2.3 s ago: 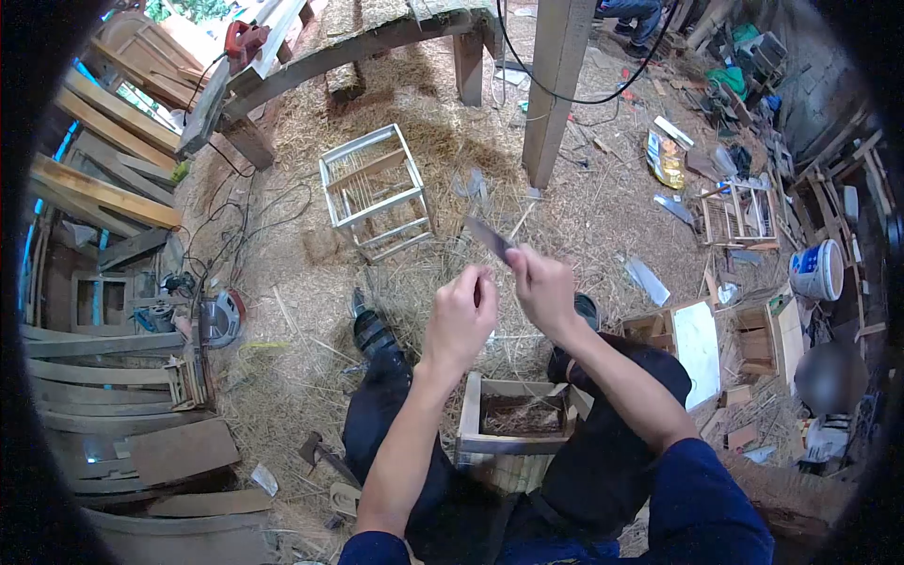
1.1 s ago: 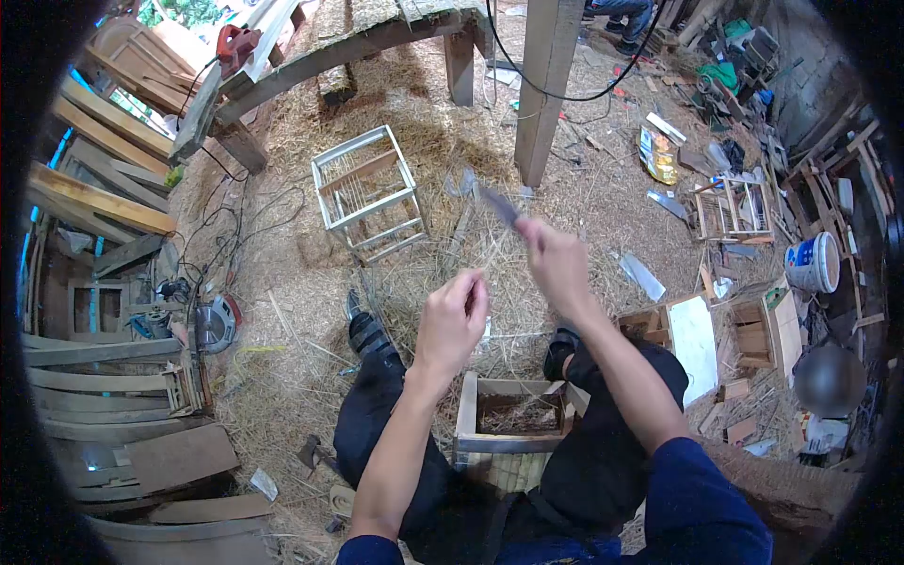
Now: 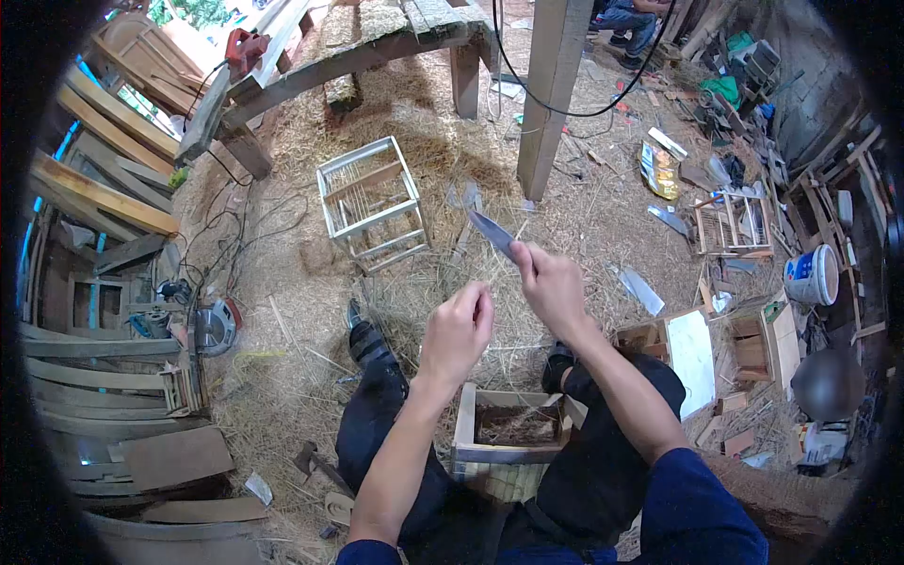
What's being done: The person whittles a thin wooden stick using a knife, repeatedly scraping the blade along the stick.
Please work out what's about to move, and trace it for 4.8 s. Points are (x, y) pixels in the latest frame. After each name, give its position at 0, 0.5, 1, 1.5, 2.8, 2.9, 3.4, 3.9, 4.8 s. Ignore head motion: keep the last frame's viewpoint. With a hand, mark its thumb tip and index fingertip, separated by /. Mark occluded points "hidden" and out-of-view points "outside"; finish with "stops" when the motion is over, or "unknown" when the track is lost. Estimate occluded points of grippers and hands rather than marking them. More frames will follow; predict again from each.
steel-bladed knife: (503, 242) (500, 248) (509, 229) (506, 234) (494, 249) (495, 248) (476, 276) (493, 247) (477, 275)
left hand: (488, 297)/(486, 288) (494, 300)/(492, 294) (490, 302)/(487, 296) (488, 301)/(484, 295) (481, 292)/(478, 288) (480, 295)/(478, 289) (472, 289)/(454, 270) (468, 293)/(455, 285) (471, 294)/(457, 285)
right hand: (517, 246)/(519, 256) (519, 249)/(516, 254) (521, 239)/(524, 254) (520, 241)/(516, 252) (508, 261)/(504, 266) (513, 257)/(508, 259) (494, 274)/(497, 280) (501, 258)/(506, 268) (493, 281)/(493, 283)

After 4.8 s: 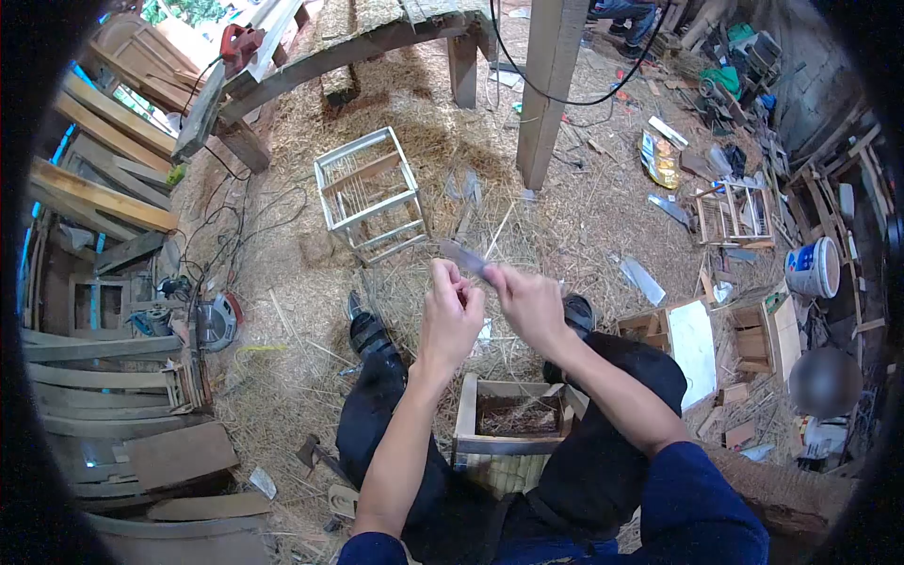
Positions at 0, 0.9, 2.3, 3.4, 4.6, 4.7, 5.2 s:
steel-bladed knife: (476, 266) (482, 255) (487, 248) (487, 245) (463, 281) (482, 257) (477, 260)
thin wooden stick: (477, 275) (476, 277) (473, 281) (463, 282) (452, 293) stops
left hand: (470, 285)/(456, 275) (475, 290)/(463, 283) (468, 292)/(457, 289) (457, 291)/(445, 290) (456, 306)/(459, 315) (456, 309)/(462, 316) (458, 313)/(462, 319)

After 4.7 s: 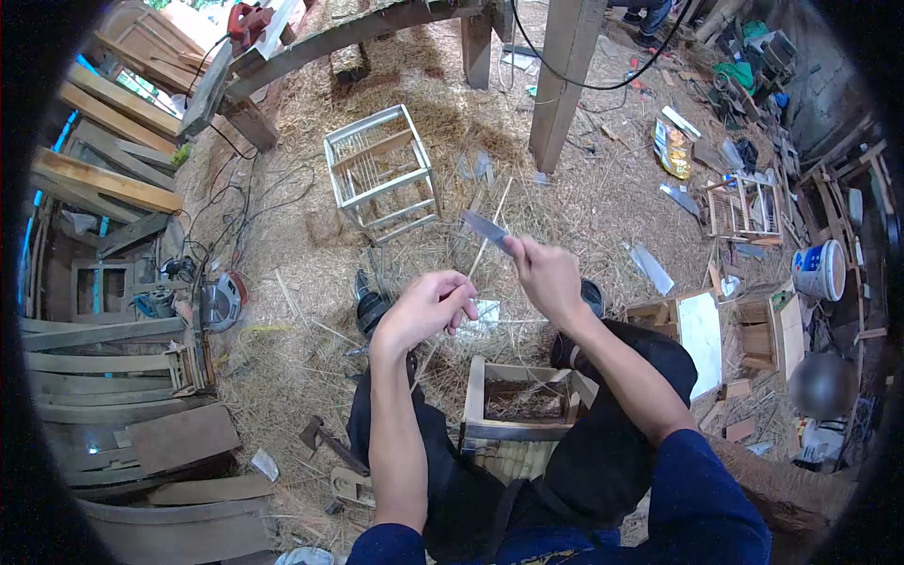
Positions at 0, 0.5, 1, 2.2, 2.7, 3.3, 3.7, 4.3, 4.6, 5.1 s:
steel-bladed knife: (499, 237) (494, 240) (498, 236) (477, 275) (501, 234) (492, 252) (498, 253) (561, 186) (472, 224) (457, 182)
thin wooden stick: (470, 271) (474, 272) (474, 274) (465, 262) (477, 255) (516, 206) (508, 209) (450, 229) (358, 253) (374, 93)
left hand: (472, 289)/(477, 297) (473, 294)/(477, 300) (472, 294)/(477, 300) (458, 284)/(463, 294) (477, 272)/(480, 273) (493, 255)/(502, 247) (484, 265)/(493, 241) (428, 268)/(430, 251) (418, 251)/(424, 235) (423, 192)/(421, 184)
right hand: (503, 248)/(508, 257) (502, 254)/(515, 266) (505, 252)/(512, 264) (488, 280)/(489, 280) (515, 243)/(520, 251) (504, 265)/(504, 238) (513, 262)/(510, 231) (556, 205)/(569, 187) (485, 234)/(488, 219) (442, 201)/(444, 209)

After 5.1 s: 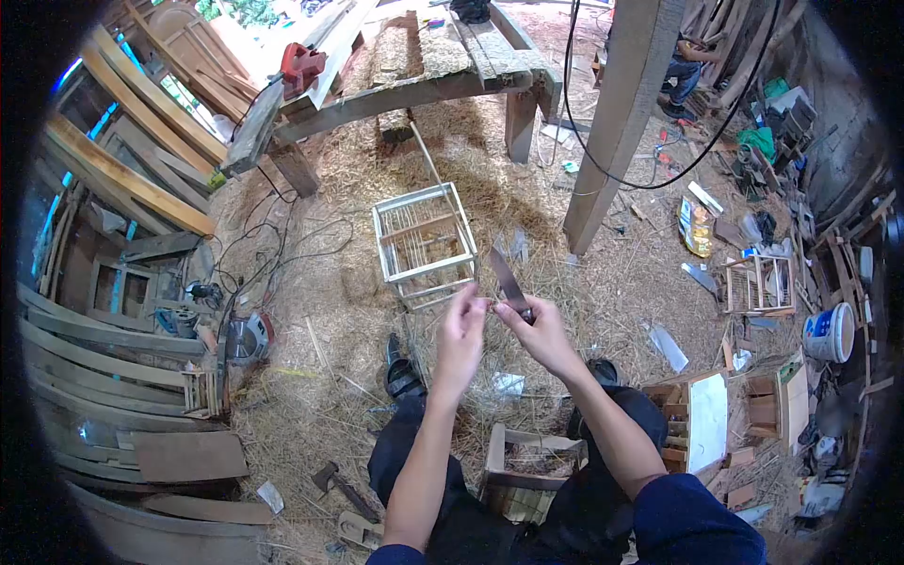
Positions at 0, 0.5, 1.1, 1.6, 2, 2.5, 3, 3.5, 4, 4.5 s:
steel-bladed knife: (513, 291) (518, 282) (519, 340) (575, 285) (485, 344) (502, 368) (530, 372) (640, 271) (510, 371) (520, 387)
thin wooden stick: (444, 195) (482, 219) (544, 264) (522, 327) (508, 269) (515, 307) (552, 297) (572, 368) (518, 292) (542, 291)
left hand: (484, 301)/(480, 288) (480, 301)/(491, 302) (520, 344)/(529, 345) (511, 371)/(516, 368) (485, 349)/(496, 348) (499, 368)/(504, 383) (526, 382)/(529, 390) (554, 412)/(561, 416) (507, 368)/(514, 363) (520, 384)/(529, 372)
right hand: (498, 308)/(498, 313) (520, 298)/(515, 294) (525, 352)/(526, 321) (584, 298)/(584, 281) (502, 361)/(496, 326) (532, 377)/(511, 349) (550, 375)/(536, 353) (641, 303)/(638, 287) (533, 381)/(525, 357) (544, 387)/(532, 367)

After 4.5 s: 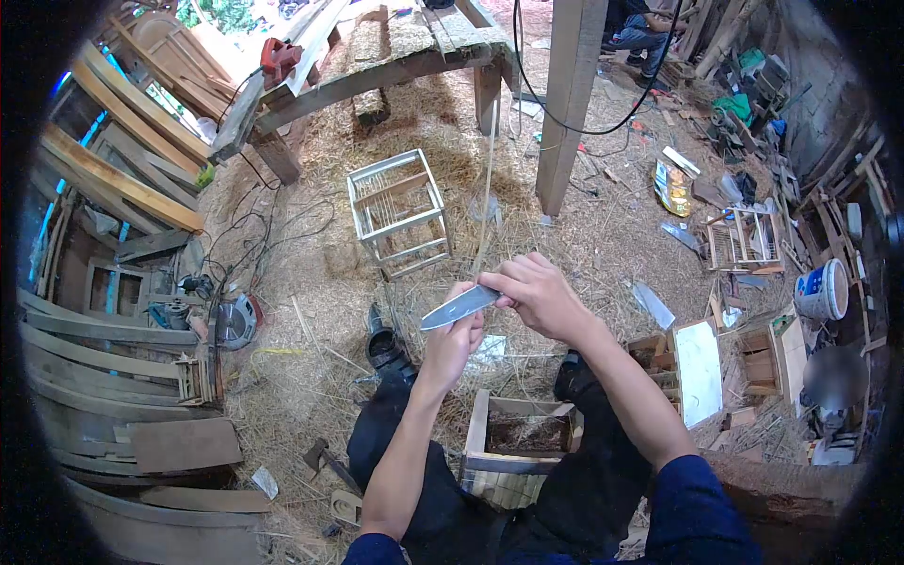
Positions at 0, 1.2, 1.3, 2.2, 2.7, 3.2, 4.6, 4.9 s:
steel-bladed knife: (473, 299) (506, 262) (501, 267) (491, 274) (560, 214) (531, 218) (543, 244) (539, 243)
thin wooden stick: (486, 205) (481, 223) (505, 227) (504, 247) (512, 275) (492, 262) (524, 262) (523, 265)
left hand: (473, 298)/(483, 288) (479, 272)/(491, 280) (496, 274)/(506, 286) (500, 278)/(510, 283) (493, 300)/(500, 306) (489, 285)/(497, 290) (513, 286)/(520, 283) (515, 285)/(521, 286)
right hand: (499, 302)/(481, 277) (526, 270)/(518, 244) (523, 273)/(515, 247) (514, 280)/(508, 256) (578, 232)/(569, 210) (544, 234)/(549, 216) (563, 238)/(562, 260) (552, 243)/(543, 250)

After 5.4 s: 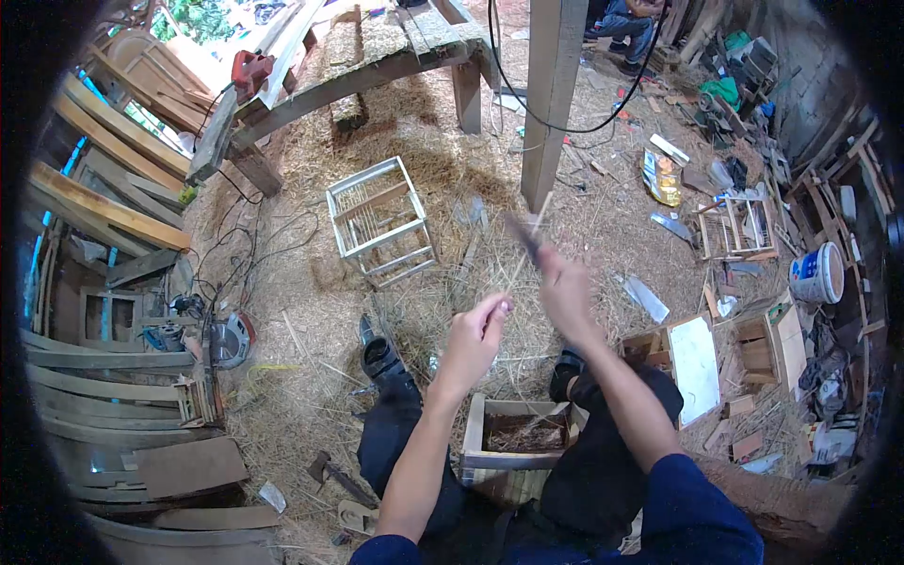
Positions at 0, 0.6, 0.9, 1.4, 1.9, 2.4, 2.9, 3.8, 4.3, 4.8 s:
steel-bladed knife: (531, 246) (494, 284) (480, 302) (477, 305) (492, 294) (585, 207) (508, 268) (529, 238) (530, 251) (542, 245)
thin wooden stick: (510, 285) (502, 279) (489, 275) (492, 271) (481, 275) (460, 281) (480, 258) (490, 294) (478, 290) (504, 267)
left hand: (502, 305)/(506, 298) (488, 307)/(489, 297) (481, 312)/(484, 306) (477, 316)/(479, 295) (472, 318)/(473, 303) (445, 331)/(447, 313) (475, 303)/(472, 280) (475, 338)/(481, 314) (468, 323)/(472, 300) (503, 297)/(498, 271)
right hand: (540, 249)/(533, 258) (511, 277)/(515, 287) (490, 307)/(509, 300) (485, 318)/(498, 299) (499, 304)/(514, 282) (591, 222)/(604, 229) (516, 275)/(529, 268) (537, 249)/(551, 244) (537, 260)/(553, 252) (538, 256)/(541, 254)

